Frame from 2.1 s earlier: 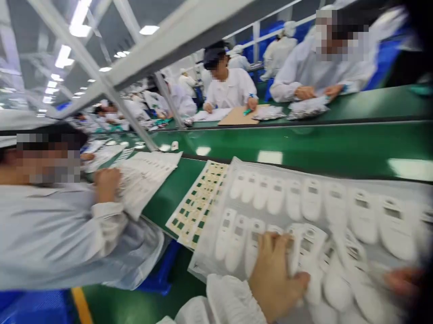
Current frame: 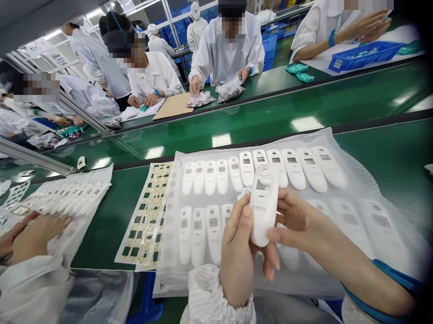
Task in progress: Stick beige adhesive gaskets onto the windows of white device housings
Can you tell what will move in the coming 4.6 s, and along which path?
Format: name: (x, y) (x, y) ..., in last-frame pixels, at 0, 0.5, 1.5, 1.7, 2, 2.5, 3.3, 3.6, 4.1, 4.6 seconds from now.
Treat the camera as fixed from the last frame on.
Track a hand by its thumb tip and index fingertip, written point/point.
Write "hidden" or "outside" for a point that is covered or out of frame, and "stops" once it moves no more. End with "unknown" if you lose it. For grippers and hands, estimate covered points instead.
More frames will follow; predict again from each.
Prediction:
white device housing: (264, 205) (266, 207) (227, 170) stops
white device housing: hidden hidden (258, 221) (258, 221) (261, 222) (284, 226) (264, 205) (252, 204) (225, 191) (203, 171)
white device housing: hidden hidden (273, 216) (272, 216) (279, 218) (313, 217) (297, 210) (282, 204) (250, 189) (215, 171)
left hand: (246, 205)/(255, 195) (242, 204)/(253, 194) (228, 173)/(223, 166) (234, 187)/(229, 176) (256, 209)/(250, 191) (291, 218)/(299, 206) (296, 234)/(276, 202) (283, 225)/(268, 200) (244, 204)/(230, 185) (215, 176)/(209, 172)
right hand: (265, 226)/(258, 199) (270, 207)/(255, 195) (279, 211)/(282, 201) (274, 208)/(281, 190) (270, 204)/(279, 184) (303, 190)/(292, 174) (297, 179)/(295, 171) (277, 210)/(274, 177) (300, 192)/(290, 197) (302, 197)/(297, 201)

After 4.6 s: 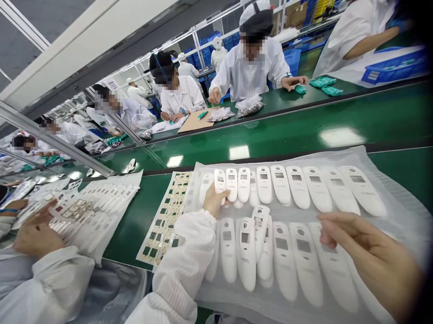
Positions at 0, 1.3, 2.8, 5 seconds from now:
white device housing: (248, 254) (245, 261) (307, 248) (307, 248)
white device housing: (262, 243) (258, 235) (330, 243) (330, 243)
sheet of beige adhesive gaskets: (173, 221) (173, 221) (173, 221) (182, 217)
left hand: (232, 189)/(226, 184) (252, 229)/(253, 218) (276, 221)/(275, 221) (164, 219)/(155, 215)
right hand: (324, 221)/(320, 224) (257, 230)/(261, 210) (354, 254)/(350, 243) unknown

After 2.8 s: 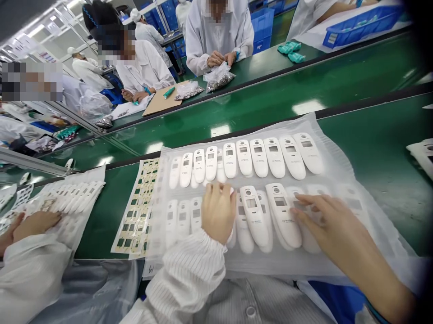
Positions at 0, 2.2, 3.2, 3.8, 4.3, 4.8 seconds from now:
sheet of beige adhesive gaskets: (143, 209) (156, 205) (191, 209) (232, 213) (228, 201) (229, 206)
left hand: (236, 193)/(236, 193) (134, 211)/(124, 209) unknown

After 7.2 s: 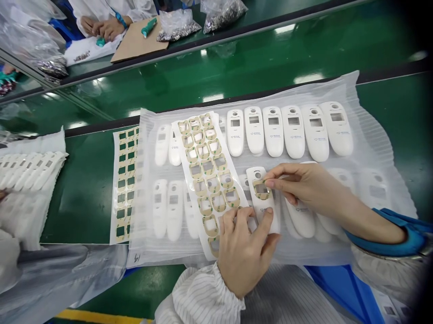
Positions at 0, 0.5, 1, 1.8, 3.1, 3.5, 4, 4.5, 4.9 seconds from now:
white device housing: (261, 198) (263, 197) (263, 198) (263, 198) (264, 202) (269, 202) stops
sheet of beige adhesive gaskets: (208, 180) (208, 180) (208, 180) (208, 180) (208, 180) (216, 197) (209, 201) (224, 205) (224, 195)
left hand: (273, 231)/(272, 211) (272, 231)/(271, 210) (271, 229)/(270, 208) (278, 227)/(258, 192) (285, 234)/(254, 193) (202, 195)/(189, 187) (188, 188)/(186, 195) (206, 187)/(205, 188) (218, 190)/(200, 171)
right hand: (264, 181)/(265, 184) (264, 182)/(265, 185) (265, 182)/(266, 187) (263, 181)/(263, 187) (261, 197)/(263, 183) (248, 205)/(247, 192) (229, 214)/(222, 202) (229, 209)/(225, 203) (237, 206)/(231, 208)

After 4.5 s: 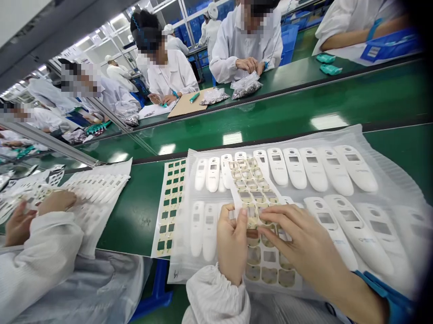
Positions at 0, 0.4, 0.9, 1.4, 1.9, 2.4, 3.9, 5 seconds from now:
white device housing: (328, 229) (328, 229) (328, 229) (328, 229) (328, 229) (328, 229) (339, 225) (340, 224)
sheet of beige adhesive gaskets: (262, 221) (262, 213) (271, 213) (269, 220) (269, 219) (270, 217) (261, 203) (261, 203)
beige adhesive gasket: hidden hidden (264, 231) (340, 231) (334, 217) (330, 217) stops
left hand: (247, 205)/(243, 208) (256, 209)/(237, 194) (257, 206)/(240, 192) (254, 211)/(231, 198) (255, 210)/(232, 197) (257, 210)/(231, 198) (340, 249)/(333, 226) (338, 239)/(324, 212)
right hand: (266, 226)/(262, 221) (273, 224)/(268, 226) (280, 238)/(272, 241) (346, 228)/(355, 239) (336, 206)/(342, 216) (332, 207)/(335, 216) (327, 209)/(334, 216) (351, 224)/(330, 213)

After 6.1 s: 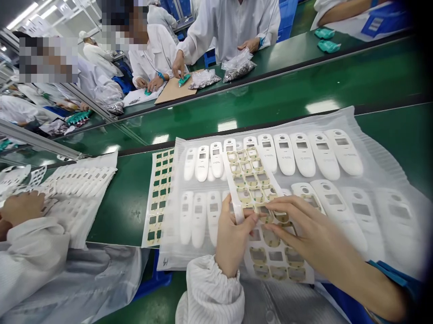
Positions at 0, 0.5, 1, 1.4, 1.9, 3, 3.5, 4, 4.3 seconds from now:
white device housing: (336, 209) (336, 209) (336, 209) (336, 209) (336, 209) (336, 209) (336, 209) (348, 207) (347, 207)
sheet of beige adhesive gaskets: (264, 216) (263, 220) (266, 223) (267, 222) (264, 211) (255, 206) (278, 185) stops
beige adhesive gasket: hidden hidden hidden hidden (280, 222) (350, 254) (344, 197) stops
left hand: (261, 211)/(243, 192) (252, 202)/(239, 182) (268, 211)/(249, 190) (280, 212)/(256, 190) (278, 213)/(262, 195) (259, 198)/(237, 180) (309, 222)/(314, 200) (343, 233)/(345, 215) (346, 234)/(348, 214)
right hand: (271, 221)/(268, 210) (278, 218)/(276, 213) (280, 217)/(277, 208) (283, 214)/(279, 217) (286, 219)/(284, 220) (363, 242)/(365, 245) (348, 186)/(346, 193) (342, 190)/(342, 193) (342, 190)/(343, 194)

